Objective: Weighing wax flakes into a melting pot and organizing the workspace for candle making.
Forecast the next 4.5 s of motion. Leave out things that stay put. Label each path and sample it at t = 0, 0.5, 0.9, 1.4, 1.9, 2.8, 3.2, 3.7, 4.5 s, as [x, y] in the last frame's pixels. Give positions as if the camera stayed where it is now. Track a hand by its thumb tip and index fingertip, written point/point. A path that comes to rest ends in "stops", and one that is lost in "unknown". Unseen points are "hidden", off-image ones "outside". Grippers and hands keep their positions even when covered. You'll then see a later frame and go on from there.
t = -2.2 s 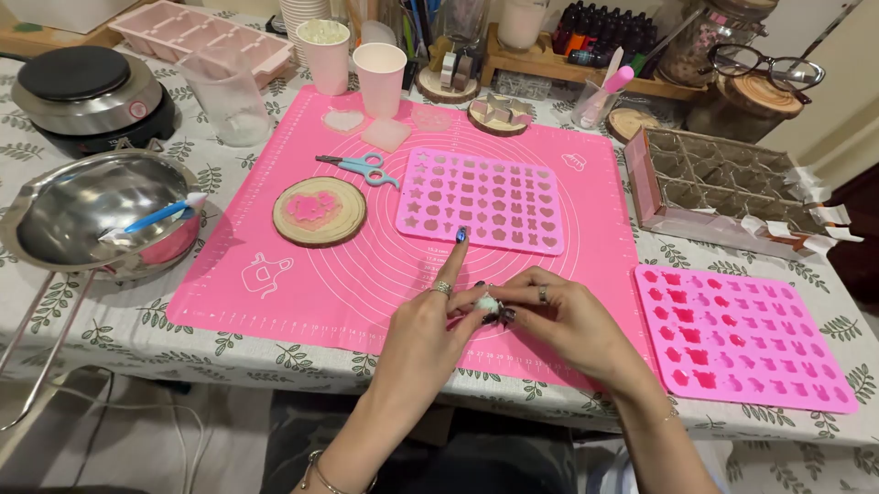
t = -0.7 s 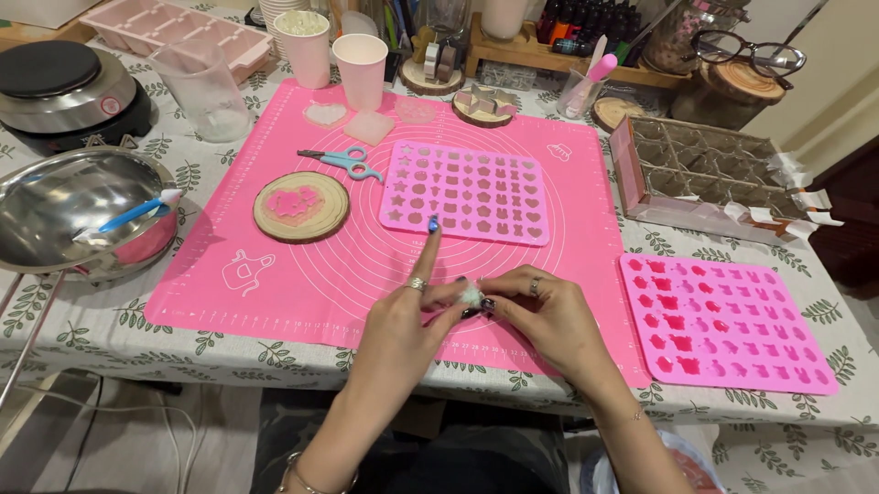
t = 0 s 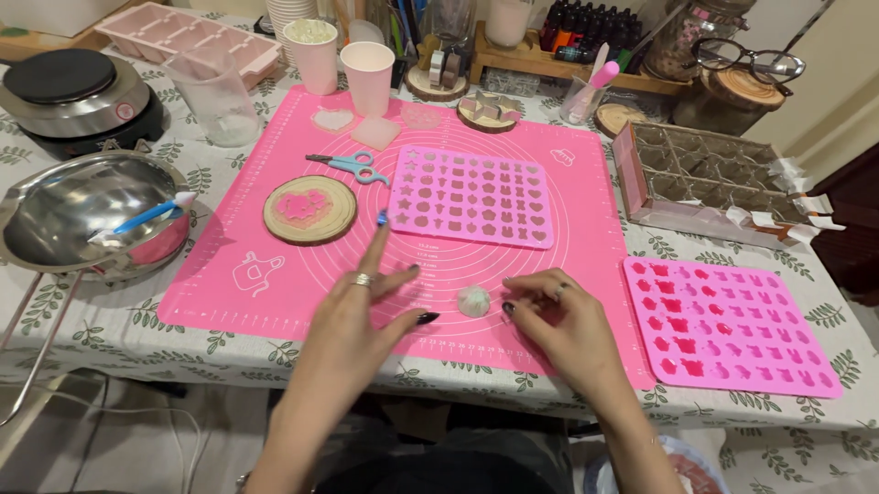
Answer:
translucent fluted paper liner: [474, 302] [471, 302] [494, 310] [493, 310] [489, 312] [493, 311] [489, 309] stops
mint green wax lump: [474, 299] [471, 299] [494, 309] [493, 309] stops
left hand: [427, 315]/[374, 220] [419, 309]/[400, 229] [460, 324]/[450, 248] [482, 322]/[487, 237] [463, 321]/[466, 240] [476, 326]/[480, 261] [472, 344]/[471, 276] [470, 335]/[470, 271] [462, 331]/[482, 256]
right hand: [512, 310]/[508, 288] [480, 314]/[489, 311] [516, 318]/[522, 309] [514, 321]/[517, 311] [522, 327]/[525, 314] [520, 325]/[524, 311] [521, 327]/[527, 311] [497, 351]/[495, 328] [504, 351]/[501, 330]

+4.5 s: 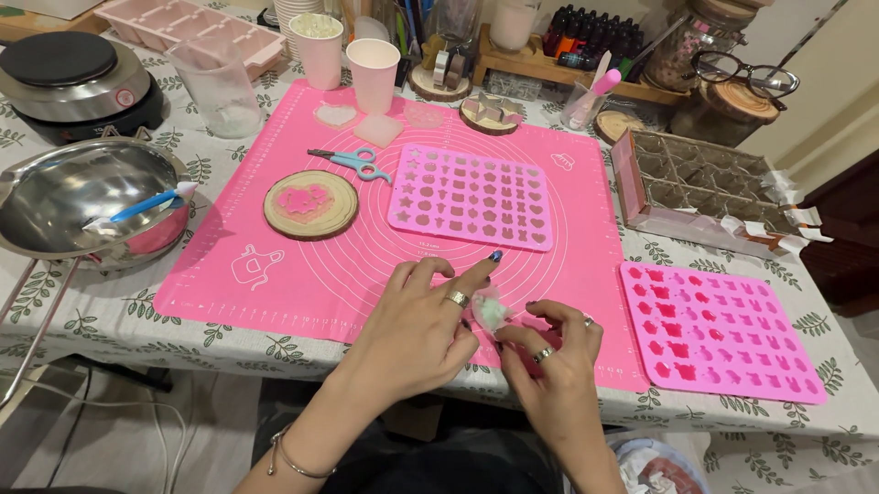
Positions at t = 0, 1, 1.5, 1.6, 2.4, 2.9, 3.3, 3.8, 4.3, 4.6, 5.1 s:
translucent fluted paper liner: [489, 312] [493, 311] [493, 310] [495, 313] [492, 313] [498, 295] [448, 282] [67, 87] [64, 111] [64, 121] [65, 141]
mint green wax lump: [490, 312] [492, 307] [490, 306] [492, 310] [491, 309] [497, 292] [448, 275] [81, 90] [75, 116] [90, 139] [79, 173]
left hand: [467, 330]/[489, 256] [467, 336]/[483, 253] [479, 324]/[472, 241] [480, 332]/[475, 250] [466, 353]/[462, 285] [449, 303]/[434, 247] [400, 275]/[411, 246] outside outside outside outside
right hand: [505, 351]/[503, 330] [531, 338]/[525, 319] [526, 304]/[523, 292] [525, 305]/[521, 295] [530, 303]/[528, 301] [544, 285]/[535, 287] [497, 260]/[488, 261] [140, 57]/[136, 65] [124, 81]/[119, 78] [119, 83]/[113, 83] [121, 114]/[116, 122]

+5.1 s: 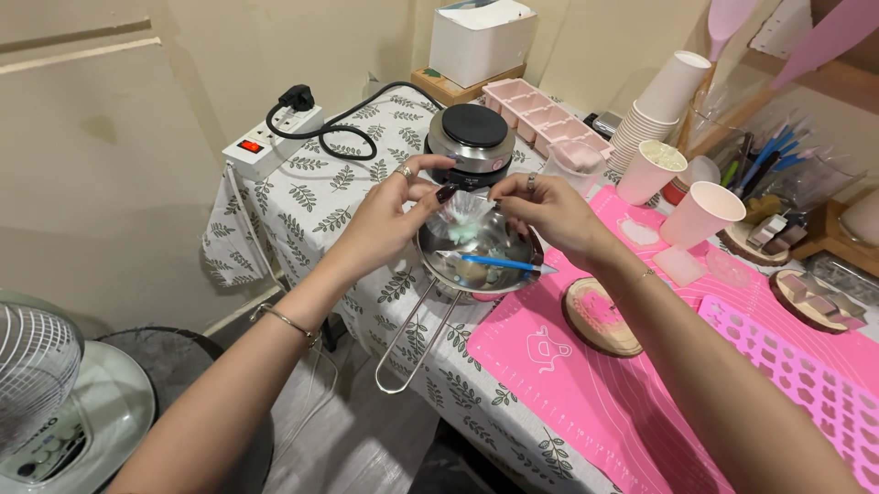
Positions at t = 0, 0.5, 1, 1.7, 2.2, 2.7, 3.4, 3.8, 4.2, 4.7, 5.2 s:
translucent fluted paper liner: [464, 214] [464, 207] [552, 207] outside [732, 471] [684, 432] [680, 435] [691, 449] [708, 466] [494, 244] [401, 204]
mint green wax lump: [452, 233] [436, 280] stops
blue-handled silicone spatula tool: [497, 262] [497, 262] [497, 262] [497, 262] [497, 262] [497, 262] [497, 262] [497, 262] [497, 262] [474, 266] [454, 270]
left hand: [442, 196]/[450, 165] [440, 190]/[448, 155] [471, 204]/[456, 145] outside/[770, 447] [682, 449]/[680, 405] [642, 419]/[622, 352] [633, 418]/[615, 355] [647, 423]/[624, 364] [664, 438]/[642, 374] [455, 236]/[430, 185] [361, 186]/[353, 152]
right hand: [500, 205]/[491, 207] [504, 205]/[494, 208] [621, 219]/[607, 219] outside outside outside/[721, 484] outside [803, 473]/[797, 465] [762, 475]/[763, 455] [615, 265]/[609, 254] [471, 251]/[485, 244]

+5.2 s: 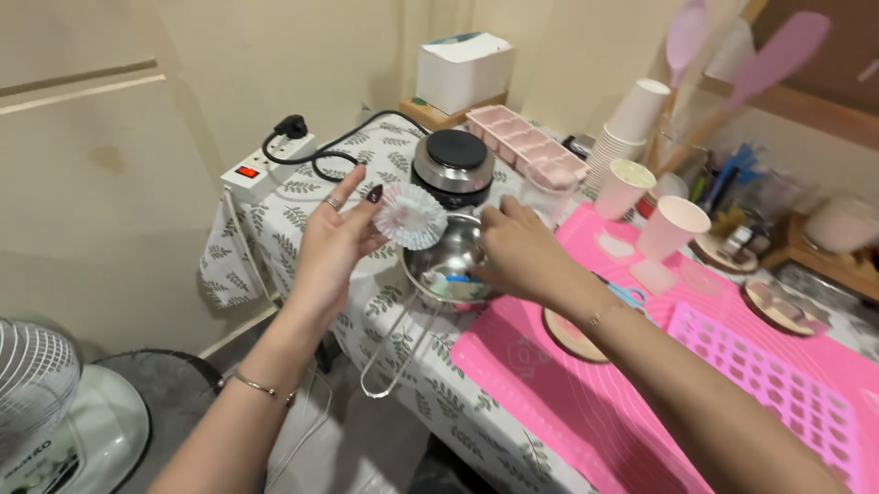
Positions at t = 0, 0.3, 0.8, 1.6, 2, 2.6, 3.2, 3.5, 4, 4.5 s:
translucent fluted paper liner: [409, 215] [421, 216] [457, 245] [461, 242] [461, 240] [455, 242] [459, 234] [443, 237] [448, 234] [438, 212]
blue-handled silicone spatula tool: [460, 279] [486, 242] [498, 209] [503, 220] [501, 228] [506, 238] [499, 236] [516, 238] [548, 235] [522, 242]
left hand: [372, 198]/[362, 168] [386, 199]/[380, 166] [442, 215]/[443, 166] [441, 213]/[428, 166] [443, 208]/[426, 157] [438, 203]/[420, 159] [440, 208]/[412, 146] [427, 199]/[394, 141] [427, 201]/[392, 146] [405, 199]/[371, 151]
right hand: [477, 260]/[490, 253] [506, 250]/[508, 240] [540, 214]/[508, 202] [538, 222]/[510, 213] [537, 230]/[508, 219] [540, 236]/[513, 228] [539, 234]/[505, 227] [550, 239]/[523, 230] [580, 243]/[551, 230] [546, 247]/[533, 236]

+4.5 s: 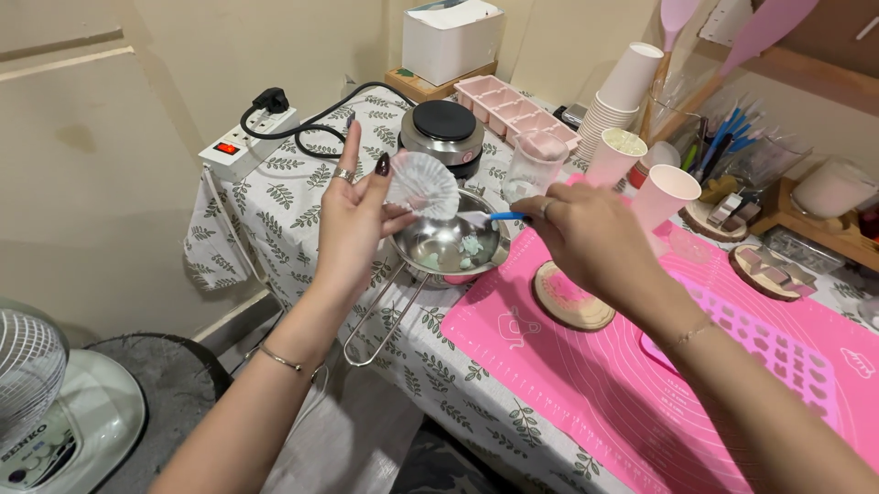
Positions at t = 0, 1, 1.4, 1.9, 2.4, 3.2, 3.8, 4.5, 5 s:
translucent fluted paper liner: [422, 187] [478, 259] [566, 300] outside outside hidden hidden hidden hidden
blue-handled silicone spatula tool: [508, 215] [610, 291] [626, 314] stops
left hand: [386, 173]/[349, 124] [437, 249]/[391, 185] [529, 285]/[488, 219] outside outside outside [621, 367]/[649, 371] [385, 131]/[358, 109] [480, 17]/[466, 1]
right hand: [533, 220]/[520, 209] [618, 314]/[629, 310] [662, 344]/[654, 323] outside outside outside [788, 467]/[721, 475] [764, 254]/[735, 270] [650, 107]/[615, 109]

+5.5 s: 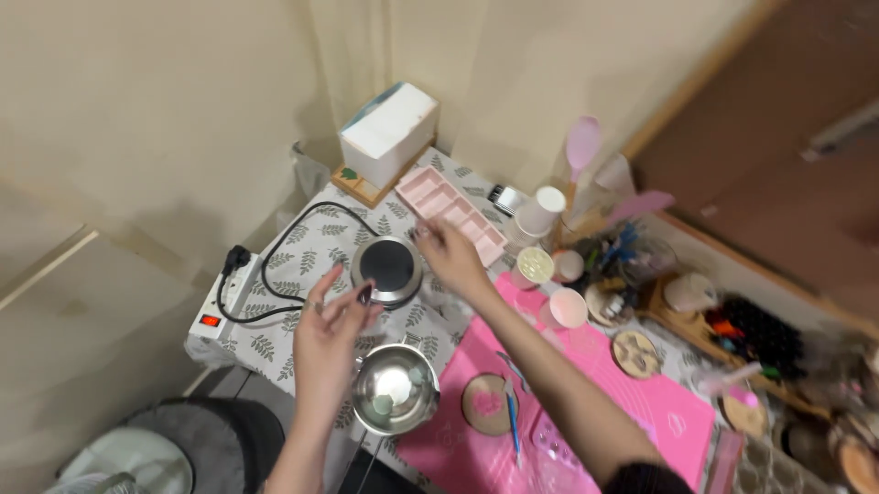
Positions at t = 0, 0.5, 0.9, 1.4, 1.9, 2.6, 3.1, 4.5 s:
white paper tissue: hidden [385, 101] [387, 98] [375, 98] [346, 95] [426, 384] [501, 382] [508, 438]
left hand: [360, 302]/[345, 269] [317, 243]/[299, 224] [325, 245]/[305, 226] [337, 254]/[318, 235] [318, 253]/[334, 236] [417, 427]/[413, 385] [478, 379]/[480, 358] [499, 438]/[519, 414]
right hand: [419, 236]/[422, 229] [364, 126]/[373, 114] [365, 138]/[374, 102] [357, 129]/[342, 119] [393, 133]/[384, 128] [422, 404]/[415, 392] [471, 376]/[469, 357] [500, 423]/[486, 404]

